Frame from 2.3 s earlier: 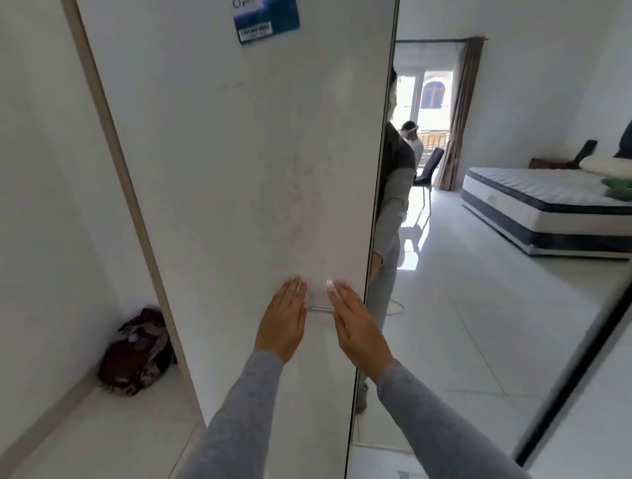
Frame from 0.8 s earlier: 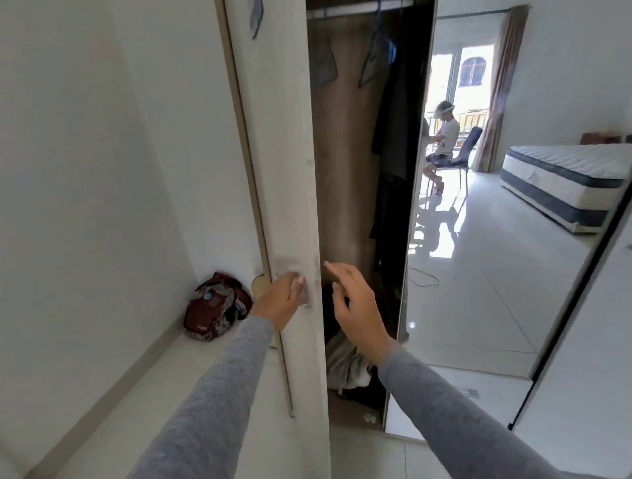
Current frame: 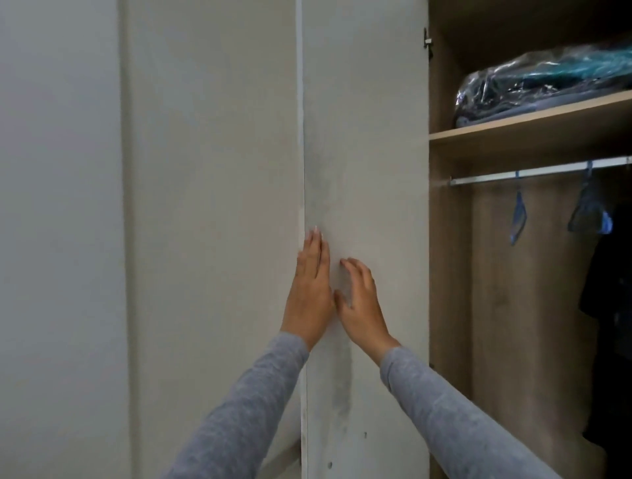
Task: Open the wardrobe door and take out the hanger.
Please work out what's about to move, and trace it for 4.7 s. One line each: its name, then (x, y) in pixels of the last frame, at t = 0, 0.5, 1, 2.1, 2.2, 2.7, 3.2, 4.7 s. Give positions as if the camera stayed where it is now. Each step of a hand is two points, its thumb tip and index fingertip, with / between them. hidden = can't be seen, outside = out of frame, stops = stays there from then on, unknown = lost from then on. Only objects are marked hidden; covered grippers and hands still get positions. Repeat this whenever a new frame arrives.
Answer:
white wardrobe door: (365, 257) (353, 249) (347, 262) (424, 303) stops
left hand: (322, 280)/(315, 235) (306, 272)/(293, 244) (317, 297)/(305, 269) outside outside outside unknown
right hand: (336, 289)/(340, 260) (324, 282)/(323, 254) (338, 305)/(338, 277) outside outside outside unknown

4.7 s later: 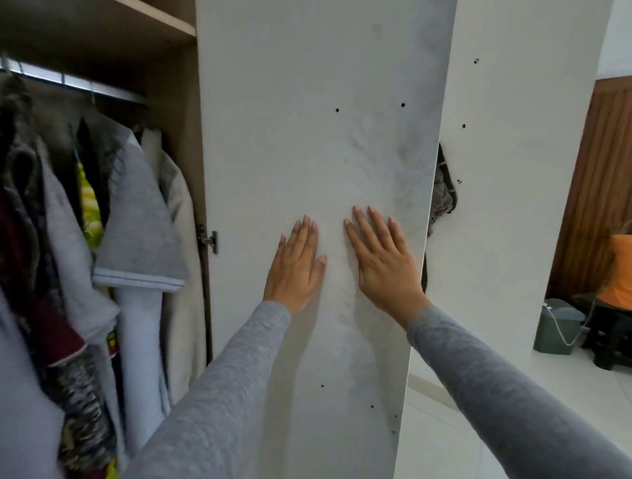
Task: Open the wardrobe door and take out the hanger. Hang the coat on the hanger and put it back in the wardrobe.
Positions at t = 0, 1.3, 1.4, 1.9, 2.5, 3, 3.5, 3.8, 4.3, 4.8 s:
mirrored wardrobe door: (318, 232) hidden hidden hidden hidden hidden hidden (223, 331) hidden hidden
left hand: (321, 255)/(310, 222) outside outside outside outside outside outside unknown
right hand: (363, 254)/(352, 221) outside outside outside outside outside outside outside unknown

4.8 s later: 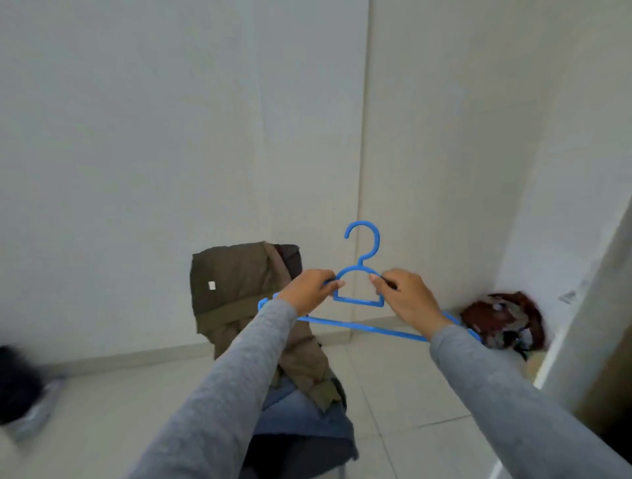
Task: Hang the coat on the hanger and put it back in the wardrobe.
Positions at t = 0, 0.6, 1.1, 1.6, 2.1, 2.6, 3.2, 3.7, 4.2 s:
blue plastic hanger: (358, 298) (240, 271) (258, 252) (263, 238) (255, 241) (261, 245) (255, 249) (249, 247) (274, 210)
brown jacket with patches: (247, 306) (247, 306) (247, 306) (248, 305) (251, 302) (248, 304) (243, 295) (239, 292) (265, 270)
left hand: (342, 280)/(333, 293) (227, 262)/(224, 271) (219, 254)/(219, 260) (214, 254)/(198, 257) (231, 273)/(228, 279) (223, 244)/(206, 252) (230, 238)/(233, 240) (222, 231)/(232, 237) (268, 233)/(274, 223)
right hand: (372, 274)/(384, 297) (233, 245)/(232, 251) (255, 228)/(254, 234) (266, 221)/(265, 224) (261, 224)/(260, 227) (270, 229)/(268, 232) (244, 232)/(248, 230) (241, 226)/(241, 234) (265, 188)/(263, 195)

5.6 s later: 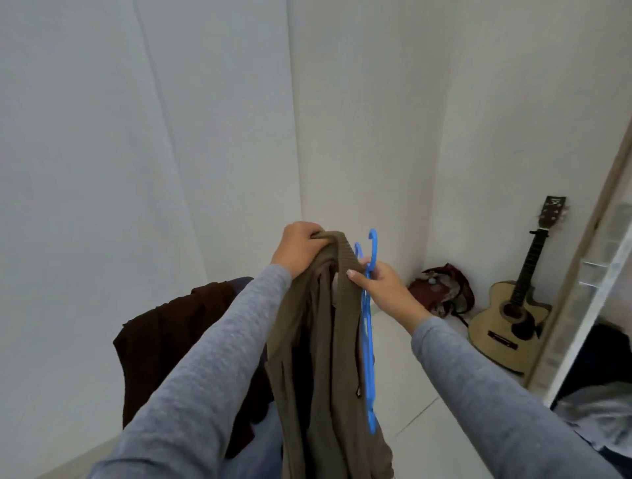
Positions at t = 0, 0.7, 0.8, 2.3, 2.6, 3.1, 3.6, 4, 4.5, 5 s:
blue plastic hanger: (367, 311) (387, 298) (389, 298) (342, 314) (332, 306) (339, 336) (328, 341) (304, 328) (273, 319) (283, 306)
brown jacket with patches: (326, 356) (346, 387) (344, 382) (319, 360) (309, 371) (313, 366) (306, 377) (288, 373) (258, 372) (270, 364)
left hand: (330, 236)/(325, 248) (349, 357)/(353, 357) (341, 337)/(344, 344) (327, 232)/(321, 244) (326, 258)/(312, 268) (297, 280)/(314, 272) (279, 292)/(291, 295) (259, 295)/(270, 286) (229, 288)/(244, 281) (235, 281)/(246, 271)
right hand: (347, 272)/(345, 274) (365, 255)/(359, 259) (368, 254)/(362, 261) (342, 282)/(344, 302) (340, 273)/(338, 295) (336, 295)/(337, 312) (340, 325)/(333, 317) (301, 342)/(296, 350) (272, 335)/(269, 342) (308, 280)/(299, 286)

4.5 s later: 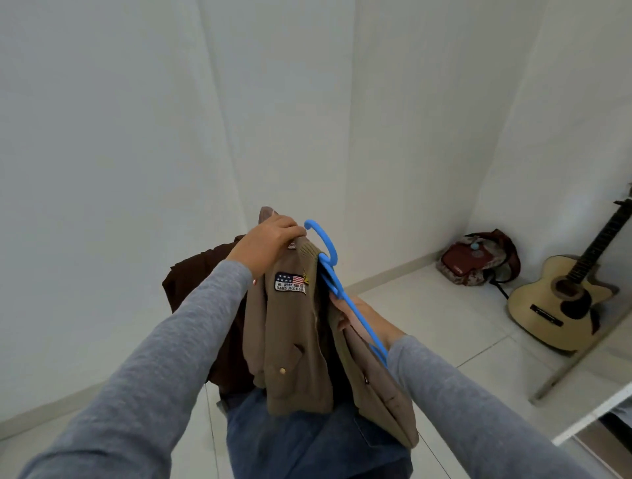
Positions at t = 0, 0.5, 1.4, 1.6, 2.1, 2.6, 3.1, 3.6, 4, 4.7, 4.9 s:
blue plastic hanger: (334, 281) (345, 268) (356, 240) (362, 239) (344, 231) (328, 227) (300, 226) (314, 185) (328, 206) (332, 185) (311, 179)
brown jacket with patches: (316, 336) (328, 329) (332, 312) (329, 311) (325, 304) (316, 307) (303, 309) (312, 276) (326, 292) (330, 285) (316, 274)
left hand: (286, 244)/(302, 237) (292, 235)/(303, 226) (327, 220)/(324, 221) (332, 217)/(332, 216) (299, 211)/(312, 210) (283, 204)/(299, 201) (255, 214)/(281, 195) (279, 171)/(287, 165) (300, 190)/(312, 186) (290, 167)/(297, 161) (268, 166)/(275, 159)
right hand: (330, 299)/(328, 306) (376, 242)/(363, 248) (373, 215)/(364, 228) (383, 208)/(375, 221) (344, 199)/(355, 219) (340, 235)/(344, 235) (381, 240)/(374, 240) (393, 162)/(389, 162) (388, 187)/(390, 195) (354, 207)/(353, 211) (410, 185)/(421, 175)

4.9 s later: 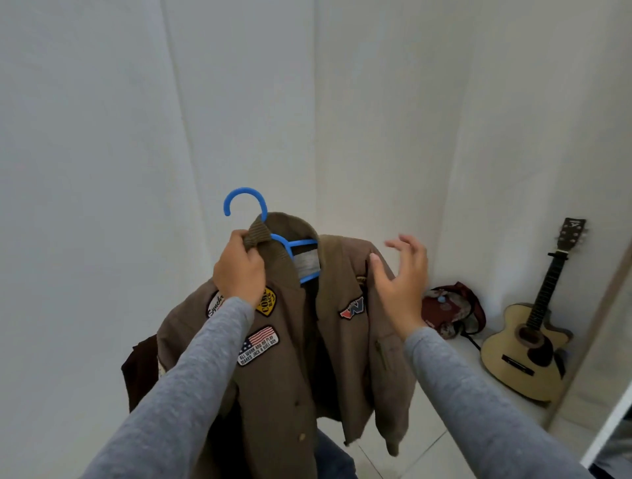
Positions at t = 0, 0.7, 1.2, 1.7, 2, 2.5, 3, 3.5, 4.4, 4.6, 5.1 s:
blue plastic hanger: (283, 253) (263, 253) (279, 262) (314, 255) (308, 250) (351, 245) (367, 258) (439, 220) (536, 253) (554, 240) (539, 283)
brown jacket with patches: (291, 346) (292, 346) (299, 360) (291, 357) (306, 359) (341, 354) (351, 358) (430, 344) (516, 397) (511, 387) (480, 435)
left hand: (243, 243)/(250, 236) (232, 237)/(239, 232) (242, 242)/(250, 235) (288, 236)/(286, 239) (253, 260)/(258, 252) (249, 263)/(256, 266) (305, 250)/(310, 254) (386, 204)/(377, 219) (471, 236)/(458, 257) (486, 225)/(471, 246) (469, 256)/(455, 273)
right hand: (372, 256)/(380, 246) (403, 234)/(400, 244) (325, 250)/(334, 270) (321, 225)/(335, 261) (342, 215)/(348, 248) (389, 213)/(391, 243) (402, 230)/(406, 257) (496, 189)/(493, 227) (604, 301)/(631, 312) (619, 286)/(623, 301) outside/(619, 289)

